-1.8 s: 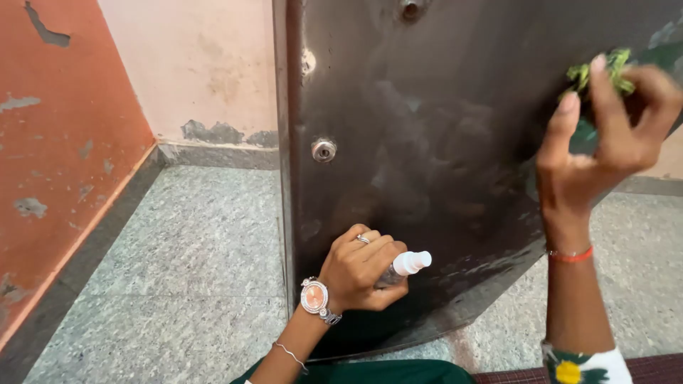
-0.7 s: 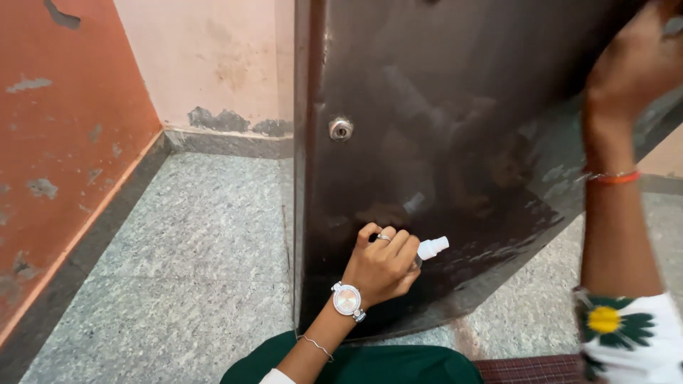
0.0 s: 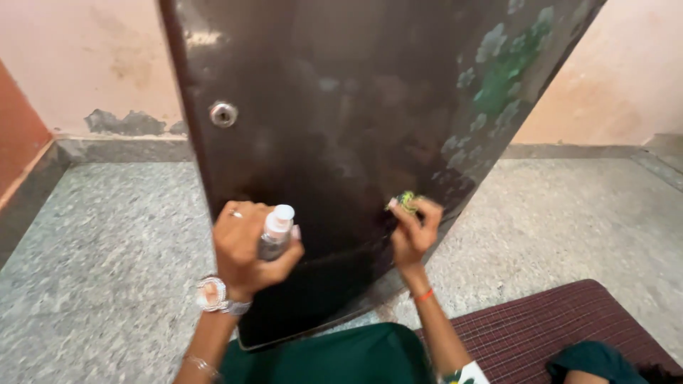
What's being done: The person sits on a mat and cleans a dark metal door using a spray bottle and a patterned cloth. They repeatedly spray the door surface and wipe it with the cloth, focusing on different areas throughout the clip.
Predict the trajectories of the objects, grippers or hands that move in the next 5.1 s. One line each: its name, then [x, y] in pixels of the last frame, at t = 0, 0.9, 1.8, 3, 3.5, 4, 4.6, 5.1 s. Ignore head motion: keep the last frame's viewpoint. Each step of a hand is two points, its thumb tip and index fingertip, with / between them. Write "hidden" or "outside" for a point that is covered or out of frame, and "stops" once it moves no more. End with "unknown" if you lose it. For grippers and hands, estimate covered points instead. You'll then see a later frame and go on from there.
clear spray bottle with white nozzle: [274, 237] [284, 245] [287, 246] [286, 248] [253, 275] [285, 285] [282, 283] [278, 286]
green and black patterned cloth: [404, 205] [416, 222] [447, 198] [414, 235] [286, 276] [328, 290] [324, 315] [326, 294]
left hand: [293, 235]/[280, 219] [300, 233]/[294, 223] [301, 235]/[294, 226] [302, 238]/[295, 225] [278, 269]/[269, 258] [320, 286]/[307, 272] [315, 285]/[299, 276] [310, 282]/[290, 276]
right hand: [401, 214]/[394, 203] [416, 227]/[415, 221] [444, 202]/[443, 198] [416, 230]/[420, 229] [284, 285]/[282, 280] [338, 281]/[338, 264] [333, 291]/[328, 281] [364, 274]/[359, 273]

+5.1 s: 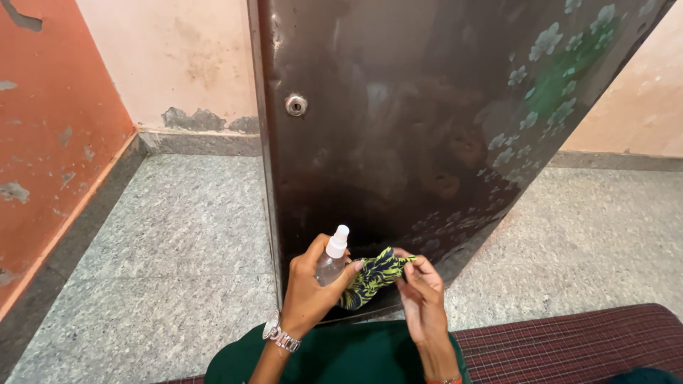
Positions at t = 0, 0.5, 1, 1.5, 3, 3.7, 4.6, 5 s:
clear spray bottle with white nozzle: [331, 263] [341, 255] [350, 255] [328, 208] [292, 211] [308, 212] [307, 220] [309, 218]
green and black patterned cloth: [372, 277] [375, 291] [367, 299] [439, 239] [389, 172] [421, 185] outside [463, 221]
left hand: [360, 263]/[342, 255] [370, 259]/[353, 251] [378, 262]/[363, 249] [356, 207]/[337, 203] [320, 205]/[308, 203] [333, 208]/[322, 204] stops
right hand: [409, 264]/[404, 264] [398, 283]/[377, 263] [395, 296]/[369, 277] [471, 247]/[452, 229] [380, 215]/[372, 165] [392, 220]/[409, 175] [571, 32]/outside [438, 234]/[466, 218]

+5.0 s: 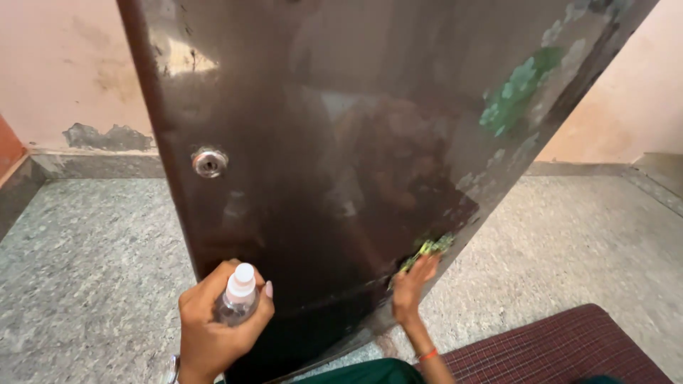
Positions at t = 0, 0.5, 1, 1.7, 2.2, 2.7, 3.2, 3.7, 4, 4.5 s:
clear spray bottle with white nozzle: [238, 299] [234, 306] [235, 310] [236, 308] [234, 317] [233, 318] [230, 319] [226, 317] [227, 318] [237, 321]
green and black patterned cloth: [425, 256] [594, 60] [498, 210] outside [280, 171] outside [294, 24] [543, 139] [358, 265] outside
left hand: [268, 285]/[255, 281] [266, 294]/[253, 290] [268, 294]/[256, 291] [261, 297]/[248, 291] [257, 307]/[247, 296] [257, 304]/[245, 298] [258, 307]/[247, 303] [256, 303]/[244, 302] [260, 308]/[247, 303] [267, 306]/[254, 302]
right hand: [399, 272]/[428, 252] [584, 87]/[620, 46] [478, 226]/[499, 210] [506, 49]/outside [293, 239]/[255, 147] outside [316, 130]/[295, 5] [520, 160]/[555, 135] [337, 289]/[370, 254] [352, 44]/outside

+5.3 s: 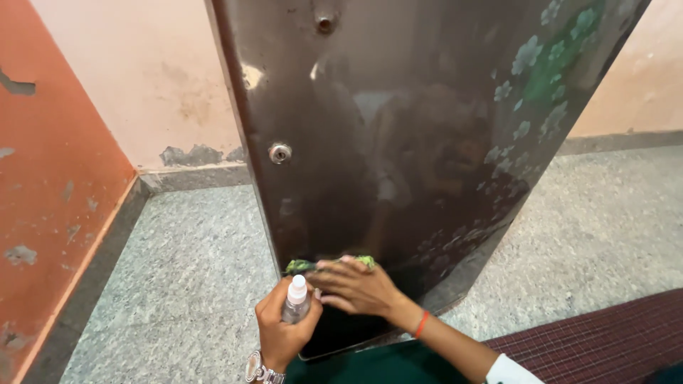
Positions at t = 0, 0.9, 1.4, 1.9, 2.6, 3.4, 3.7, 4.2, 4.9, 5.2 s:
clear spray bottle with white nozzle: [296, 304] [298, 287] [298, 284] [300, 286] [300, 287] [298, 287] [298, 289] [296, 288] [301, 293] [303, 292]
green and black patterned cloth: [329, 267] [392, 237] [541, 13] [476, 169] [589, 22] [527, 160] [603, 94] [463, 238] outside [278, 112]
left hand: [317, 292]/[307, 289] [320, 280]/[314, 278] [318, 276]/[311, 274] [321, 278]/[315, 275] [320, 282]/[315, 276] [318, 285]/[314, 278] [316, 285]/[313, 278] [317, 287]/[312, 281] [318, 290]/[311, 286] [319, 291]/[312, 286]
right hand: [323, 296]/[311, 270] [377, 258]/[386, 231] [510, 50]/outside [453, 196]/[478, 165] [548, 65]/[594, 23] [497, 181]/[531, 158] [571, 115]/[611, 92] [440, 255]/[464, 234] outside [303, 159]/[269, 124]

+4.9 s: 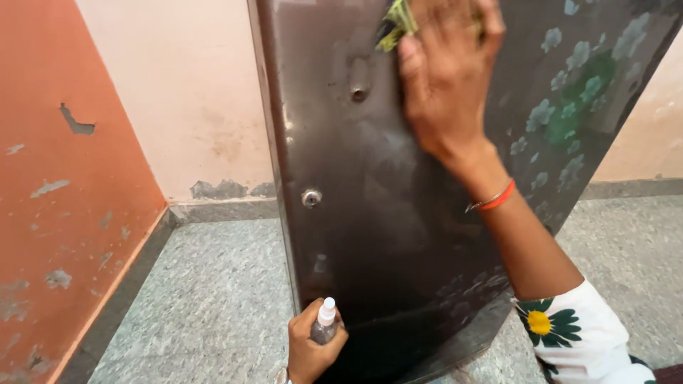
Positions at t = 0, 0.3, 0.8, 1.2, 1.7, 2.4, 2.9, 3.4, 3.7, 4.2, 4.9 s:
green and black patterned cloth: [422, 19] [320, 153] [390, 155] [595, 6] [422, 264] [610, 158] [442, 299] [442, 353] [462, 305] [428, 226] [391, 153]
left hand: [341, 324]/[335, 319] [342, 325]/[336, 319] [339, 315]/[328, 312] [345, 308]/[334, 307] [349, 315]/[339, 313] [350, 309]/[342, 307] [351, 308]/[343, 310] [347, 311]/[338, 312] stops
right hand: [408, 39]/outside [338, 196]/[311, 163] [421, 183]/[386, 164] [562, 59]/[592, 4] [438, 275]/[423, 260] [588, 174]/[616, 157] [434, 310]/[445, 285] [478, 322]/[449, 309] [508, 315]/[467, 283] [415, 235]/[411, 205] [399, 179]/[363, 147]

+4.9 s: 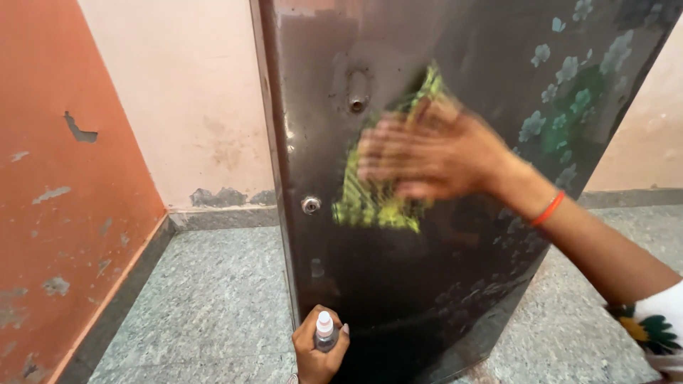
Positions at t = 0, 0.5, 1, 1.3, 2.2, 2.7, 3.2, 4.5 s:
clear spray bottle with white nozzle: [326, 334] [330, 310] [327, 200] [328, 219] [332, 218] [332, 217] [331, 216] [350, 219]
green and black patterned cloth: [390, 165] [335, 137] [423, 153] [472, 126] [587, 106] [463, 144] [487, 237] [473, 266]
left hand: [343, 327]/[335, 326] [354, 300]/[343, 300] [362, 203]/[346, 196] [357, 220]/[344, 213] [358, 221]/[349, 211] [360, 218]/[351, 208] [356, 220]/[348, 212] [367, 224]/[357, 210]
right hand: [397, 191]/[363, 160] [330, 168]/[290, 139] [410, 186]/[397, 146] [464, 153]/[463, 103] [567, 127]/[606, 99] [444, 170]/[453, 126] [474, 235]/[491, 203] [457, 272]/[488, 244]

